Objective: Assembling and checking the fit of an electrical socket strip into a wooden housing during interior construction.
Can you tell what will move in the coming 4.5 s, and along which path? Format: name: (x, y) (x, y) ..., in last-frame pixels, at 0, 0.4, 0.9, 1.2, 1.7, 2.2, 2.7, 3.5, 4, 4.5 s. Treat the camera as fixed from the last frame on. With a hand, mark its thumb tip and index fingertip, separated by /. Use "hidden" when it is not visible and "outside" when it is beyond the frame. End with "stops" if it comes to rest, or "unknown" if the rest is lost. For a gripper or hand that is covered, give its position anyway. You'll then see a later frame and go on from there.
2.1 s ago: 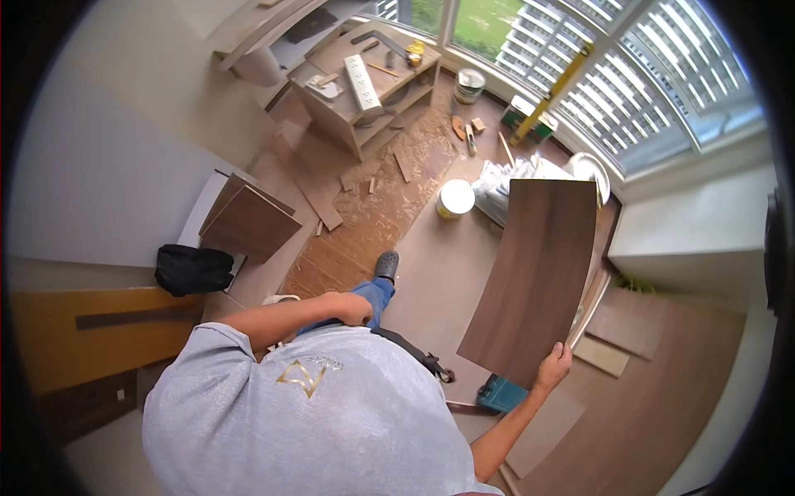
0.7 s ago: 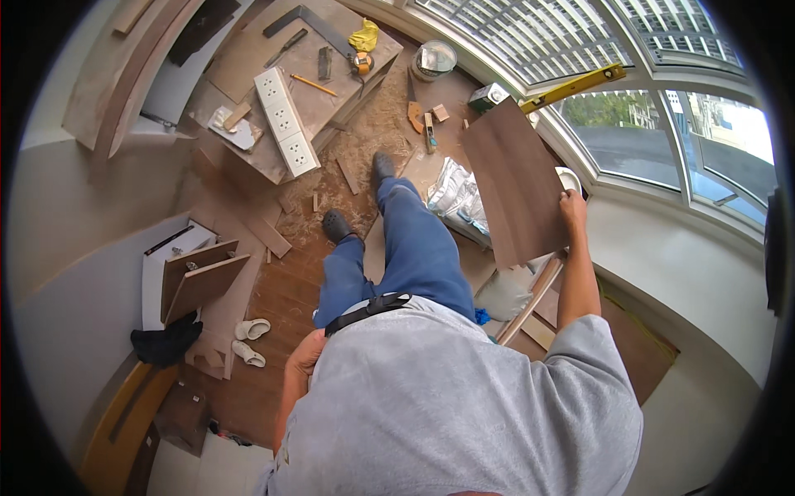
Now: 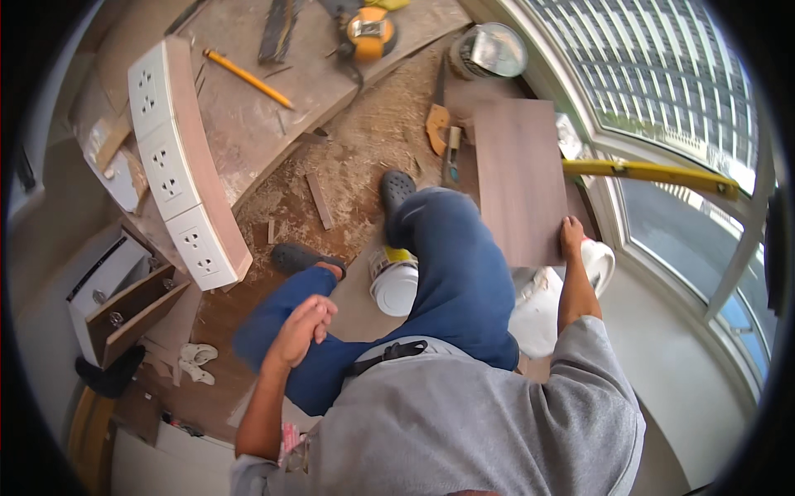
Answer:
dark wood laminate panel: (519, 180) (506, 188) (510, 200) stops
white socket strip in wooden housing: (180, 167) (180, 167) (180, 167) (180, 167) (180, 167) (180, 167) (180, 167) (188, 149) (185, 393) (304, 343)
left hand: (323, 311)/(331, 315) (342, 261)/(349, 255) (342, 289)/(340, 284) (369, 296)/(364, 289) (328, 251)/(328, 250) (321, 287)/(316, 266) (213, 374)/(202, 368) (214, 131)/(144, 136) (198, 379)/(153, 386) (313, 340)/(313, 363)
right hand: (563, 213)/(563, 213) (545, 201)/(545, 203) (537, 183)/(539, 182) (545, 116)/(539, 108) (356, 262)/(337, 251) (540, 134)/(541, 128) (511, 58)/(513, 60) (494, 109)/(488, 95) (437, 125)/(428, 111) (311, 103)/(294, 79)

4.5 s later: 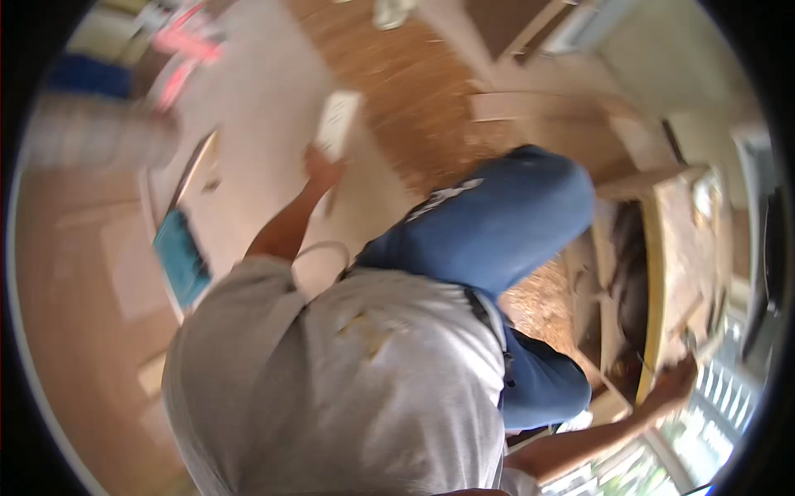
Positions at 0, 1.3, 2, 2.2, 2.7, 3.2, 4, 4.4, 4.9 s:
white putty tray with wooden stick: (706, 198) (710, 193) hidden (763, 187) (762, 216) (762, 216) hidden hidden hidden
black-handled chisel: (706, 288) (706, 288) (706, 288) (706, 288) (706, 288) (716, 287) (636, 278) (576, 271) hidden
yellow pencil: (679, 300) (679, 300) (679, 300) (679, 300) (679, 300) (679, 300) (615, 290) (576, 284) hidden
orange and black tape measure: (665, 365) (665, 365) (665, 365) (665, 365) (665, 365) (665, 365) (669, 364) (596, 375) (611, 362)
left hand: (334, 157)/(298, 143) (688, 205)/(685, 158) (755, 182)/(751, 144) (752, 178)/(748, 145) (743, 240)/(745, 238) (713, 284)/(718, 279) (727, 272)/(730, 269) (565, 288)/(558, 275) (595, 206)/(595, 191)
right hand: (683, 350)/(688, 341) (626, 351)/(626, 350) (616, 344)/(619, 342) (614, 345)/(620, 343) (619, 345)/(624, 342) (624, 352)/(627, 350) (665, 356)/(680, 356) (594, 377)/(609, 367) (613, 326)/(617, 326)

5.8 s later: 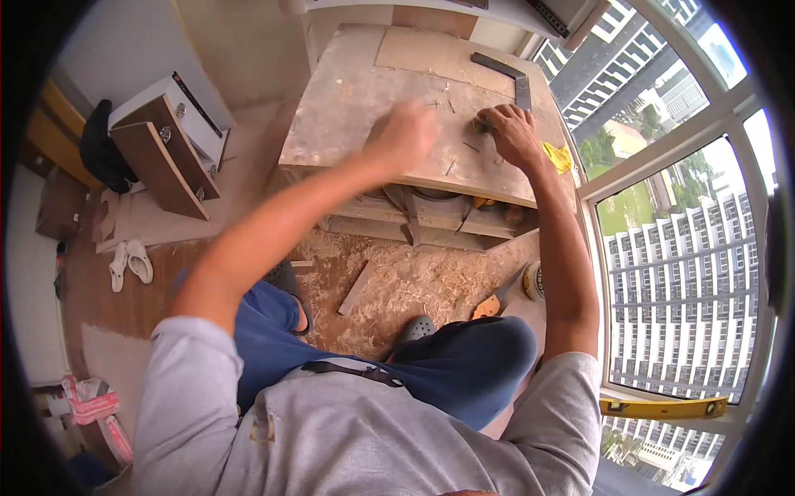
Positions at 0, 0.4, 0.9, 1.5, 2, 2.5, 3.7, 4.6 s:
flat metal plane blade: (484, 124) (514, 85) (459, 94) (457, 151) (384, 214) (362, 249) hidden hidden
metal try square: (520, 84) (520, 84) (520, 84) (520, 84) (520, 84) (520, 84) (520, 84) (464, 128)
bunch of small nails: (441, 104) (441, 104) (433, 92) (338, 143) (366, 252) hidden hidden hidden
left hand: (436, 130)/(430, 115) (436, 101)/(433, 99) (420, 101)/(420, 89) (343, 126)/(346, 122) (368, 215)/(379, 225) (330, 168)/(326, 163) (303, 283)/(314, 265) (485, 95)/(484, 109)
right hand: (494, 127)/(485, 110) (484, 85)/(498, 84) (467, 100)/(470, 103) (464, 151)/(456, 143) (402, 218)/(394, 207) (364, 247)/(366, 244) (433, 172)/(431, 171) (487, 141)/(489, 137)

